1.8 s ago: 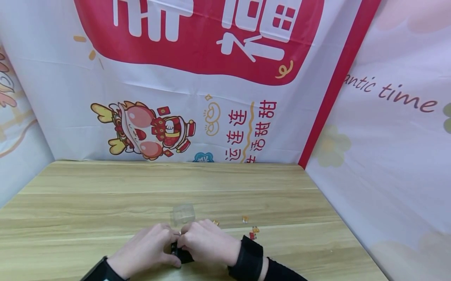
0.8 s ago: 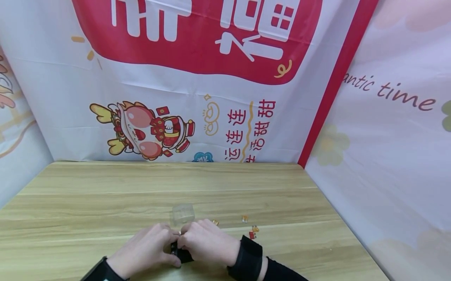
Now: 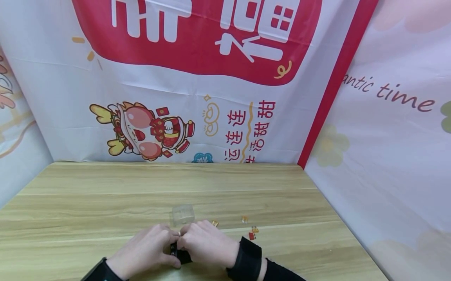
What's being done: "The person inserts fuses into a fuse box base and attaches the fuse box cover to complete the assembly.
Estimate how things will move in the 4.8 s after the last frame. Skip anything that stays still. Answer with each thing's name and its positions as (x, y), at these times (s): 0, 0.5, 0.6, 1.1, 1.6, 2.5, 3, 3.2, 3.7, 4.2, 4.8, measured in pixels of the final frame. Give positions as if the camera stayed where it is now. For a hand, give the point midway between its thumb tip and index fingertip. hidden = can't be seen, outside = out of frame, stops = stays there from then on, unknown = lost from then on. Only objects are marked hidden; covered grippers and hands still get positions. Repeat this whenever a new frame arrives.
right hand: (178, 251) (178, 251) (178, 251) (178, 251) (178, 251) (181, 246) (183, 245) (182, 245) (182, 245) (184, 243) (192, 228)

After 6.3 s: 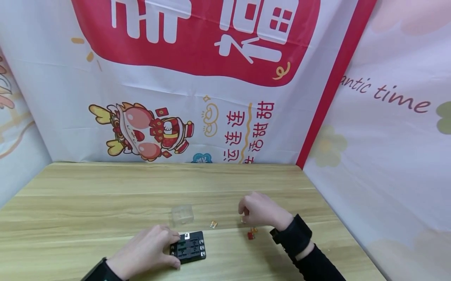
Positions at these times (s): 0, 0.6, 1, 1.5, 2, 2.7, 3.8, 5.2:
right hand: (240, 216) (246, 216) (251, 225) (251, 228) (248, 228) (246, 234) stops

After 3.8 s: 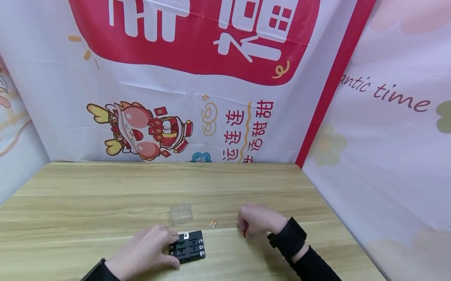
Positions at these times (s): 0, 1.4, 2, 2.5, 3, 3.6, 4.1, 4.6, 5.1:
red blade fuse: (245, 233) (244, 234) (244, 234) (244, 233) hidden hidden hidden (239, 223) (237, 221)
right hand: (244, 232) (243, 234) (242, 234) (242, 235) (243, 233) (243, 231) (242, 228) (237, 224) (234, 223)

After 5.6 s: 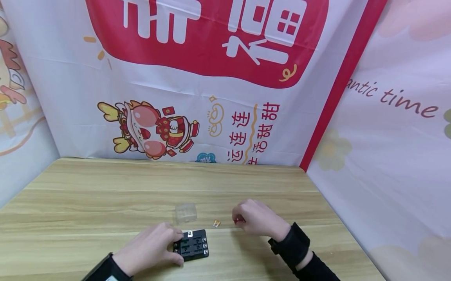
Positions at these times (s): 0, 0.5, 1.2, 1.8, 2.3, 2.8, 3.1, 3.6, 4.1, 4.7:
red blade fuse: (238, 221) (236, 221) (232, 222) (227, 221) (225, 224) (223, 225) (223, 226) (213, 230) (204, 234) (198, 239)
right hand: (233, 222) (231, 223) (229, 222) (223, 222) (221, 224) (219, 226) (218, 227) (209, 231) (199, 235) (196, 239)

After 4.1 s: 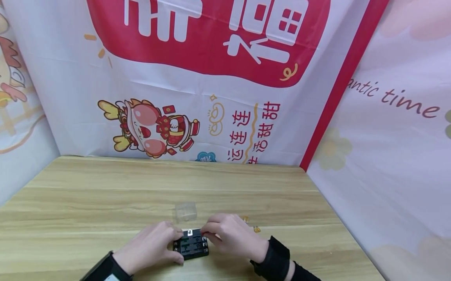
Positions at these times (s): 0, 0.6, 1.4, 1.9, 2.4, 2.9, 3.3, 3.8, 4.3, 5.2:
right hand: (199, 234) (196, 238) (187, 242) (181, 247) (182, 248) (181, 249) (181, 250) stops

